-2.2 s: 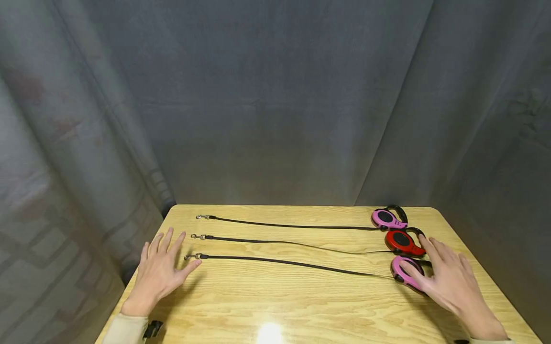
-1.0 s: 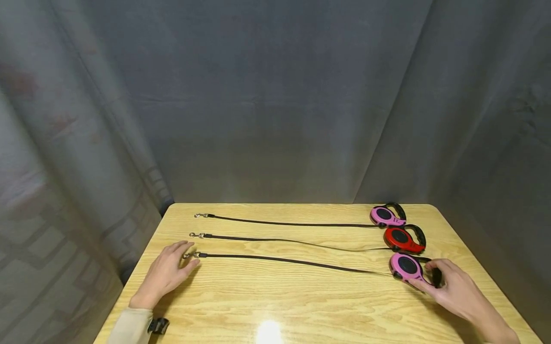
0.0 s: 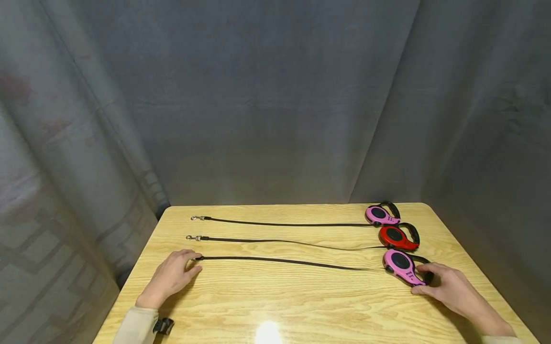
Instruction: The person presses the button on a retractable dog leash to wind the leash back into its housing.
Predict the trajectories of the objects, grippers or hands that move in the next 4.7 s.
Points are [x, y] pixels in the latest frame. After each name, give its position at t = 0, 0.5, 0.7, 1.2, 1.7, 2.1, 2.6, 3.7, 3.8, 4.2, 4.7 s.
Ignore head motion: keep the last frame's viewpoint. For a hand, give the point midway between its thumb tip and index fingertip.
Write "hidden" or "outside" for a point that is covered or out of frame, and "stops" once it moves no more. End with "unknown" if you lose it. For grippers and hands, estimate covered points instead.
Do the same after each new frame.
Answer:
pink retractable dog leash: [401, 264] [399, 263] [399, 262] [400, 258] [403, 260] [408, 265] [414, 268] [419, 264] [417, 265] [412, 265] [405, 262]
left hand: [202, 265] [194, 267] [193, 268] [192, 267] [189, 262] stops
right hand: [421, 286] [417, 289] [414, 287] [415, 276] [419, 269] [429, 266] [438, 267] [443, 264] [441, 263] [435, 264] [428, 260]

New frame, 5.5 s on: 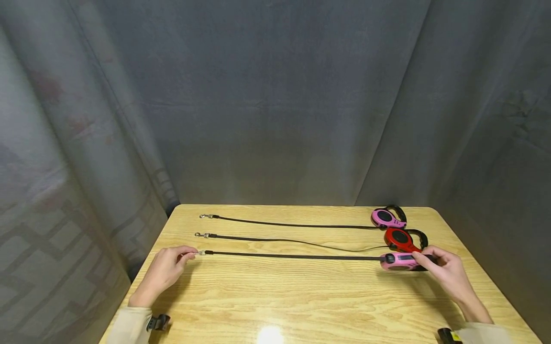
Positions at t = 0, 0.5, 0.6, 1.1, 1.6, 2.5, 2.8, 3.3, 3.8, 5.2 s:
pink retractable dog leash: [400, 261] [389, 260] [387, 259] [377, 259] [373, 260] [362, 259] [359, 259] [355, 258] [345, 260] [325, 263]
left hand: [196, 256] [200, 255] [201, 255] [203, 257] [206, 257] [210, 258] [212, 259] [217, 259] [223, 263] [233, 268]
right hand: [423, 260] [411, 260] [409, 260] [398, 259] [393, 260] [376, 255] [373, 255] [370, 253] [357, 256] [336, 258]

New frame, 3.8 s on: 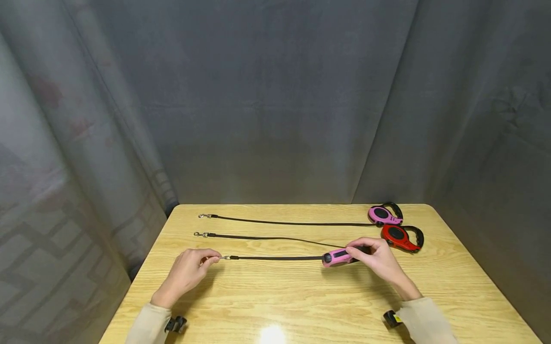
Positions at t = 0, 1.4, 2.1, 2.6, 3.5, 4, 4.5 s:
pink retractable dog leash: [340, 257] [321, 260] [313, 262] [308, 264] [297, 264] [293, 265] [291, 266]
left hand: [221, 261] [231, 266] [233, 267] [236, 270] [245, 271] [252, 273] [256, 275]
right hand: [352, 253] [332, 255] [323, 258] [319, 260] [308, 259] [304, 260] [301, 262]

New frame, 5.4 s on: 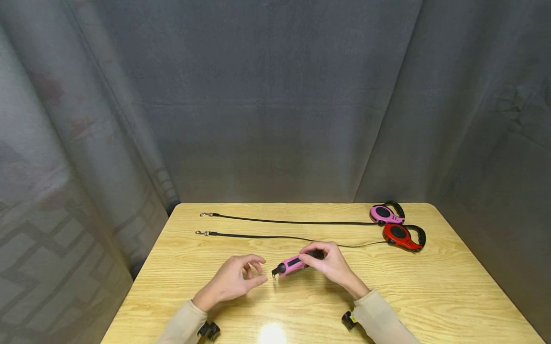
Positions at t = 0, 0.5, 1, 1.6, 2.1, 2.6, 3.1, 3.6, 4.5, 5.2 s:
pink retractable dog leash: [294, 265] [291, 261] [290, 264] [280, 256] [274, 264] [273, 269] stops
left hand: [268, 273] [280, 262] [284, 265] [279, 261] [273, 268] [272, 274] [270, 275] [268, 270] [252, 261] [243, 258]
right hand: [303, 259] [301, 258] [297, 264] [300, 254] [293, 267] [289, 274] [290, 272] [294, 267] [312, 255] [331, 253]

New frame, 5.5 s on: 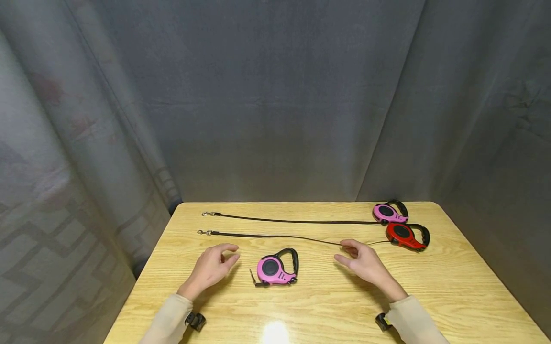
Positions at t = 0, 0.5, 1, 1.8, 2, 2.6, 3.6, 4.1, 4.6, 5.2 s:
left hand: [241, 255] [232, 252] [223, 247] [210, 237] [208, 235] [210, 235] [208, 243] [206, 243] [210, 243] [217, 246]
right hand: [341, 253] [355, 252] [380, 248] [418, 248] [425, 248] [424, 251] [419, 249] [421, 244] stops

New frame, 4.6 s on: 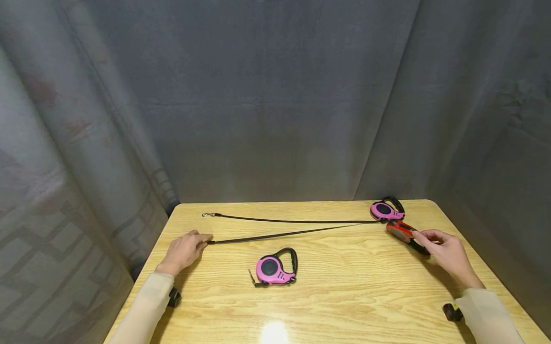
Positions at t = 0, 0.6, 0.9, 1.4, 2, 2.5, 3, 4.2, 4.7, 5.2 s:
red retractable dog leash: [403, 232] [402, 232] [403, 232] [405, 233] [411, 241] [414, 242] [414, 238] [413, 243] [408, 243] [406, 243]
left hand: [209, 244] [216, 246] [216, 249] [207, 252] [201, 250] [199, 251] stops
right hand: [423, 237] [421, 241] [422, 242] [424, 242] [432, 240] [435, 238] [434, 239] [431, 236] [426, 236] [424, 237]

